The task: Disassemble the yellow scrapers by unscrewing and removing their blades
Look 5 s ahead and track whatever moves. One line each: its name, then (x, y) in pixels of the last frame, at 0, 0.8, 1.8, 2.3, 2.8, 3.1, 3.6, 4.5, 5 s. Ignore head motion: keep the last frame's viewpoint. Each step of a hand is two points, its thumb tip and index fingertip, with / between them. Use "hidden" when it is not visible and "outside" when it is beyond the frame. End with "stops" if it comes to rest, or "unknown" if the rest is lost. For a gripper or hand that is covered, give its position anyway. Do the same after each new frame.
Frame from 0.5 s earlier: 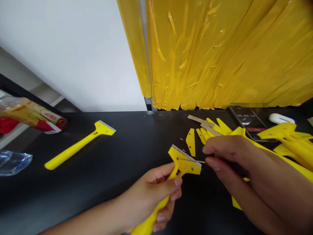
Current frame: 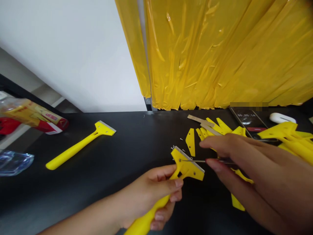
yellow scraper: (162, 201) (163, 196) (162, 197) (161, 201) (161, 200) (161, 200) (168, 171) (168, 167) (169, 167)
red-handled screwdriver: (221, 164) (219, 163) (217, 163) (217, 158) (218, 160) (219, 160) (215, 165) (209, 172) (205, 171)
metal scraper blade: (189, 159) (186, 156) (187, 155) (188, 157) (189, 157) (189, 157) (190, 158) (188, 150) (185, 153)
yellow blade cover plate: hidden hidden hidden hidden hidden hidden (183, 163) (177, 156) (179, 161)
left hand: (187, 180)/(176, 184) (185, 177)/(175, 181) (184, 176)/(175, 181) (186, 178)/(175, 184) (185, 179)/(176, 183) (185, 178)/(176, 182) (166, 179)/(180, 164) (163, 175)/(170, 152) (162, 176)/(169, 154)

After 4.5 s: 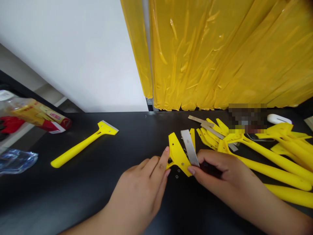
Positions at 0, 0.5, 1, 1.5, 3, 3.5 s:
red-handled screwdriver: (209, 169) (206, 169) (209, 160) hidden hidden hidden
metal scraper blade: (190, 148) (186, 151) (187, 144) (208, 138) (198, 145) (198, 145)
yellow blade cover plate: (179, 154) (181, 160) (187, 163) (192, 168) hidden hidden
right hand: (191, 168)/(202, 180) (187, 169)/(192, 178) (193, 158)/(198, 168) (218, 144)/(217, 138) (204, 169)/(186, 165) (200, 171)/(182, 165)

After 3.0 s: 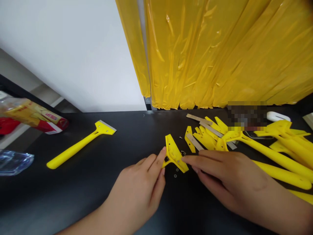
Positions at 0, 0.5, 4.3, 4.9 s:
yellow scraper: (168, 161) (168, 162) (277, 155) (277, 155)
yellow scraper: (81, 144) (81, 144) (160, 189) (158, 190)
metal scraper blade: (109, 125) (109, 125) (175, 146) (175, 147)
left hand: (161, 171)/(170, 151) (161, 171)/(171, 152) (173, 167)/(173, 179) (174, 167)/(172, 178)
right hand: (202, 168)/(183, 164) (198, 170)/(180, 164) (224, 168)/(213, 161) (221, 166)/(213, 162)

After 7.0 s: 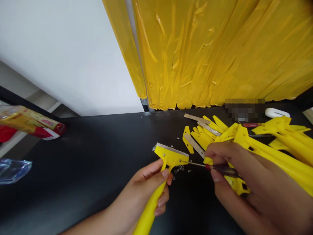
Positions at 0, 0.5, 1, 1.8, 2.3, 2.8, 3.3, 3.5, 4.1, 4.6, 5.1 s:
yellow scraper: (154, 198) (154, 198) (154, 204) (156, 204) (157, 208) (158, 205) stops
red-handled screwdriver: (218, 169) (217, 168) (208, 173) (185, 168) (197, 171) (205, 172) (211, 170) (213, 171) (211, 171) (212, 173) (220, 175)
metal scraper blade: (173, 149) (173, 149) (178, 153) (178, 154) (180, 157) (182, 158) stops
left hand: (172, 170)/(171, 177) (172, 171)/(171, 178) (174, 176)/(174, 184) (174, 175)/(173, 184) (177, 177)/(174, 190) (178, 178)/(174, 190) (178, 177)/(175, 191) (178, 177)/(175, 191) (179, 179)/(176, 192) (177, 178)/(175, 193) (176, 177)/(177, 192)
right hand: (212, 170)/(203, 159) (212, 166)/(197, 155) (210, 174)/(194, 168) (213, 188)/(187, 179) (215, 177)/(198, 177) (211, 177)/(194, 166) (213, 175)/(198, 169) (215, 175)/(200, 167) (214, 176)/(200, 169) (212, 174)/(198, 170) (216, 176)/(207, 170)

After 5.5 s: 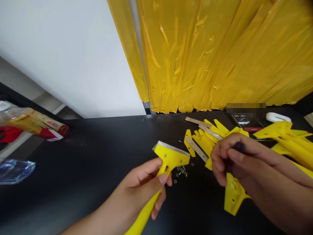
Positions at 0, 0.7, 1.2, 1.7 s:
yellow scraper: (153, 199) (166, 172) stops
red-handled screwdriver: (237, 149) (199, 170) (214, 159) (228, 139)
metal scraper blade: (174, 148) (181, 156) (196, 155) (210, 132)
yellow blade cover plate: hidden (176, 162) (189, 154) (206, 135)
left hand: (171, 173)/(171, 185) (158, 181)/(169, 157) (158, 178)/(171, 153) (157, 180)/(174, 154)
right hand: (229, 149)/(221, 162) (182, 177)/(191, 185) (197, 162)/(199, 173) (217, 142)/(222, 146)

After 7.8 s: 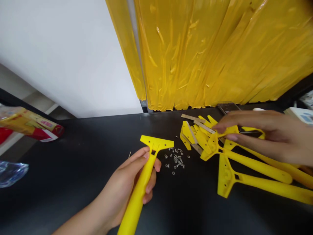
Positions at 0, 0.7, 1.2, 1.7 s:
yellow blade cover plate: (187, 133) (186, 130) (192, 126) (196, 178)
right hand: (227, 138)/(216, 134) (184, 131)/(191, 129) (188, 127)/(199, 134) (205, 177)/(200, 183)

